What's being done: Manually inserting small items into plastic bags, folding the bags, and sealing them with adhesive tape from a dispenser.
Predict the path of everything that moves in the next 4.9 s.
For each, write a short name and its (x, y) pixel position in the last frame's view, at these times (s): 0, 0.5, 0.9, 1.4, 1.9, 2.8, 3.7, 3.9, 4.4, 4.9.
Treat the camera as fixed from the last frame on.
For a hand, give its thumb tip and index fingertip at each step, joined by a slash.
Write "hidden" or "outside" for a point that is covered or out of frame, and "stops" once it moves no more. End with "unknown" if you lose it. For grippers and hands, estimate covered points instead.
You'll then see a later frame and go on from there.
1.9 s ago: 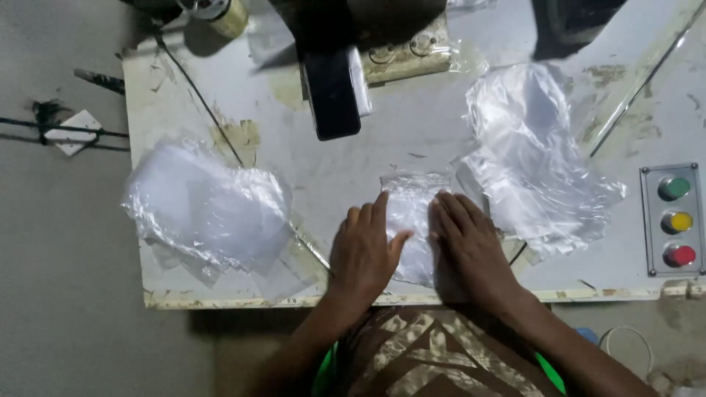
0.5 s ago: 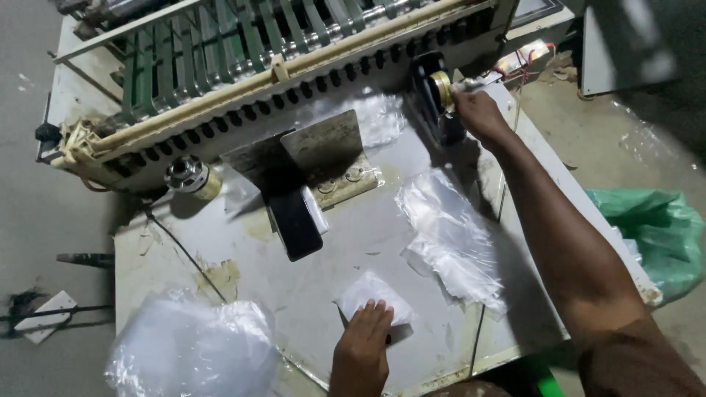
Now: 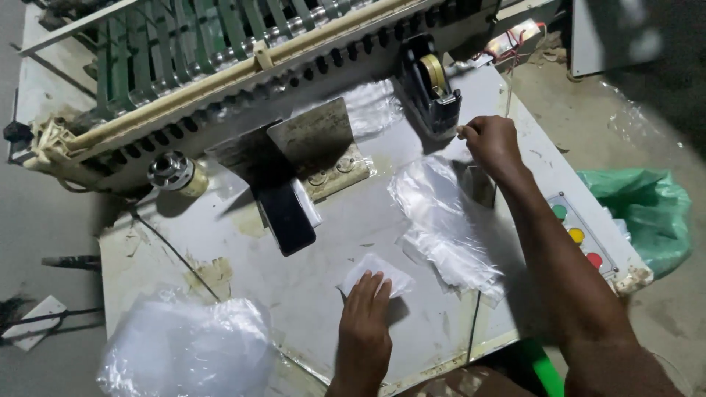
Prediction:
folded packet of plastic bags: (375, 278) (409, 287) (488, 217) stops
bundle of clear plastic bags: (443, 224) (443, 224) (443, 224) (444, 233) outside (402, 330) (423, 253) (390, 263) (386, 272) (395, 281)
single clear wrapper bag: hidden hidden hidden hidden hidden hidden (216, 355) (227, 361) (332, 299) (353, 311)
left hand: (365, 314)/(387, 284) (402, 294)/(419, 274) (405, 275)/(381, 239) (442, 232)/(411, 222) outside (367, 338)/(352, 319) (200, 355)/(202, 341) (230, 357)/(217, 363) (331, 328)/(337, 300) (333, 333)/(336, 326)
right hand: (459, 127)/(461, 134) (440, 298)/(442, 294) (454, 235)/(470, 173) (430, 214)/(435, 208) (443, 391)/outside (449, 323)/(427, 319) (432, 263)/(425, 240) (394, 276)/(386, 250) (398, 278)/(386, 253) (407, 285)/(394, 268)

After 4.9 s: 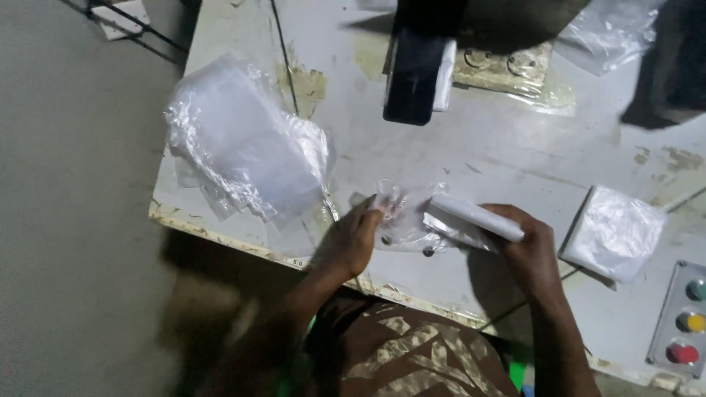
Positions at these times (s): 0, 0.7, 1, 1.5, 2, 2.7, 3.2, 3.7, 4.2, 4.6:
bundle of clear plastic bags: (472, 223) (418, 207) (445, 222) (529, 239) (468, 219) (462, 211) (469, 216) (460, 248) (449, 290) (443, 293)
single clear wrapper bag: (408, 217) (376, 210) (383, 174) (490, 223) (462, 223) (478, 214) (472, 216) (465, 243) (451, 290) (445, 294)
left hand: (379, 223)/(382, 218) (333, 189)/(337, 189) (354, 192)/(347, 187) (458, 222)/(484, 200) (500, 251)/(514, 246) (473, 233)/(466, 185) (468, 227)/(479, 184) (459, 233)/(467, 212) (450, 261)/(450, 251) (451, 263)/(442, 264)
right hand: (478, 233)/(479, 210) (441, 217)/(424, 196) (453, 236)/(447, 220) (532, 247)/(546, 228) (488, 241)/(476, 234) (533, 204)/(524, 191) (460, 235)/(488, 193) (479, 234)/(477, 214) (468, 265)/(460, 254) (464, 277)/(464, 266)

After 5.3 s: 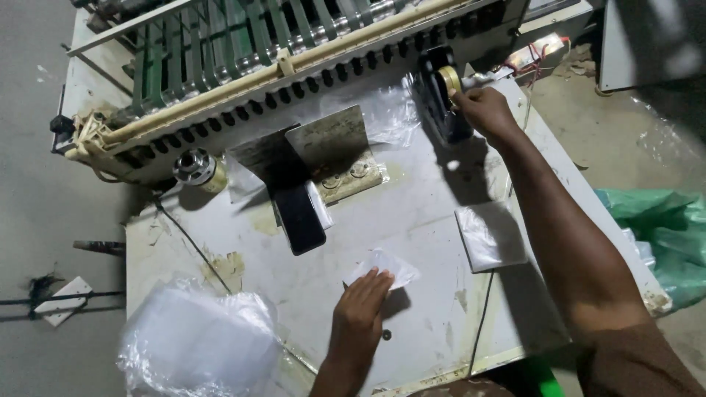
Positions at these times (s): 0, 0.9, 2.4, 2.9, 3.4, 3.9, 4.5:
bundle of clear plastic bags: (383, 276) (435, 273) hidden hidden hidden hidden hidden
single clear wrapper bag: (383, 276) (435, 273) hidden hidden hidden hidden hidden
left hand: (367, 307)/(390, 277) (427, 295)/(450, 277) (380, 239)/(377, 226) (382, 247)/(379, 229) (386, 244)/(383, 228) stops
right hand: (452, 91)/(476, 111) (460, 295)/(465, 290) outside (407, 100)/(391, 125) (401, 105)/(376, 116) (406, 108)/(384, 118) (408, 107)/(384, 118)

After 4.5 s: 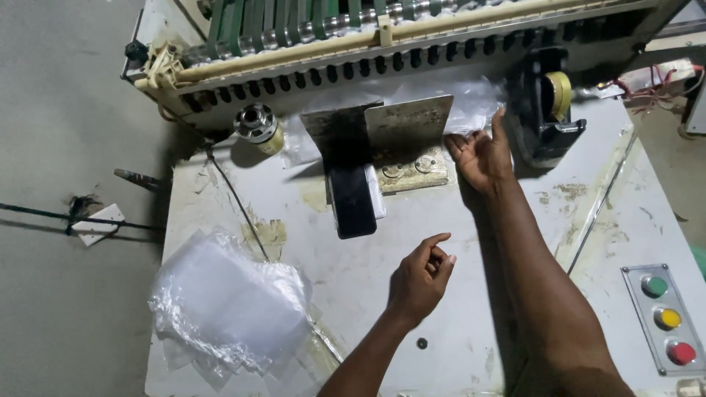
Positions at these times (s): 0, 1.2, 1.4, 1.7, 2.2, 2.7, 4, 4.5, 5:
bundle of clear plastic bags: (466, 107) (558, 225) (503, 283) (409, 356) (359, 346) (400, 304) outside (469, 325) (454, 323)
bundle of clear plastic bags: (466, 107) (553, 218) (501, 265) (488, 258) (510, 302) (510, 268) stops
left hand: (453, 259)/(450, 239) (557, 223)/(550, 221) (492, 309)/(481, 310) (407, 350)/(396, 359) (342, 319)/(344, 320) (388, 296)/(392, 300) outside (414, 352)/(391, 301) (285, 328)/(281, 311)
right hand: (505, 112)/(466, 116) (609, 295)/(590, 296) (662, 343)/(633, 298) (462, 316)/(414, 272) (485, 294)/(484, 295) (536, 249)/(541, 210) outside (484, 358)/(464, 341) (445, 340)/(436, 319)

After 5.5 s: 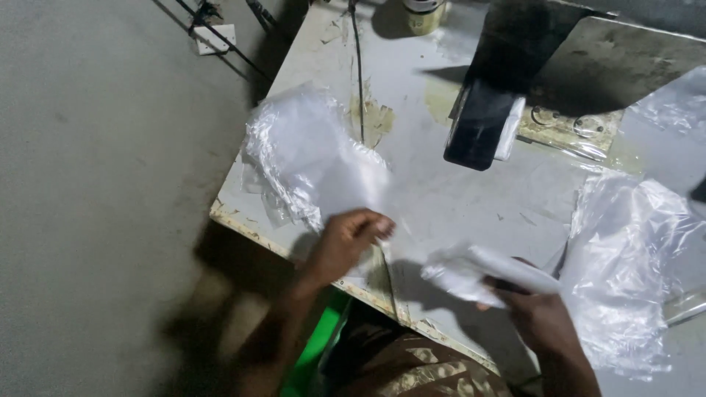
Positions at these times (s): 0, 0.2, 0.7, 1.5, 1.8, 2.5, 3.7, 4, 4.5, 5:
bundle of clear plastic bags: (485, 276) (458, 293) (526, 259) (474, 270) (486, 274) (491, 289) (510, 279) (509, 245) (514, 243) (534, 258)
single clear wrapper bag: (359, 198) (428, 293) (511, 258) (483, 272) (486, 274) (493, 285) (510, 279) (509, 245) (514, 243) (534, 258)
left hand: (382, 230)/(391, 228) (430, 280)/(452, 281) (519, 279)/(540, 266) (484, 280)/(496, 235) (475, 281)/(498, 232) (487, 285)/(495, 248) (519, 254)/(528, 257) (481, 257)/(528, 252) (497, 259)/(527, 260) (538, 294)/(553, 294)
right hand: (488, 289)/(486, 266) (473, 302)/(469, 281) (533, 279)/(552, 254) (505, 266)/(488, 269) (515, 281)/(543, 244) (507, 299)/(526, 264) (566, 253)/(576, 234) outside outside (619, 259)/(637, 236)

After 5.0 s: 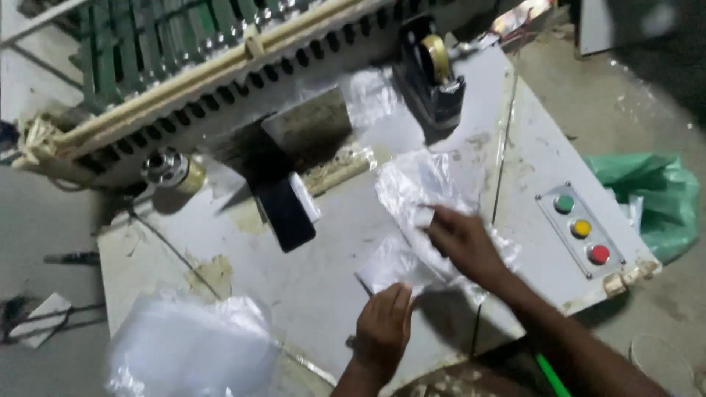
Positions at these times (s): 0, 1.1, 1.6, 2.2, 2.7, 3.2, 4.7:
bundle of clear plastic bags: (392, 268) (406, 308) stops
bundle of clear plastic bags: (439, 215) (448, 229) (419, 367) outside (398, 330) (380, 360) (382, 293)
single clear wrapper bag: (392, 268) (406, 308) stops
left hand: (405, 297)/(410, 290) (409, 225)/(391, 220) (394, 384)/(410, 380) outside (367, 349)/(341, 312) (268, 371)/(258, 344) (374, 290)/(379, 285)
right hand: (424, 228)/(421, 206) (428, 206)/(448, 194) (464, 385)/(428, 389) outside/(405, 396) (429, 335)/(415, 324) (371, 360)/(363, 340) (400, 303)/(397, 286)

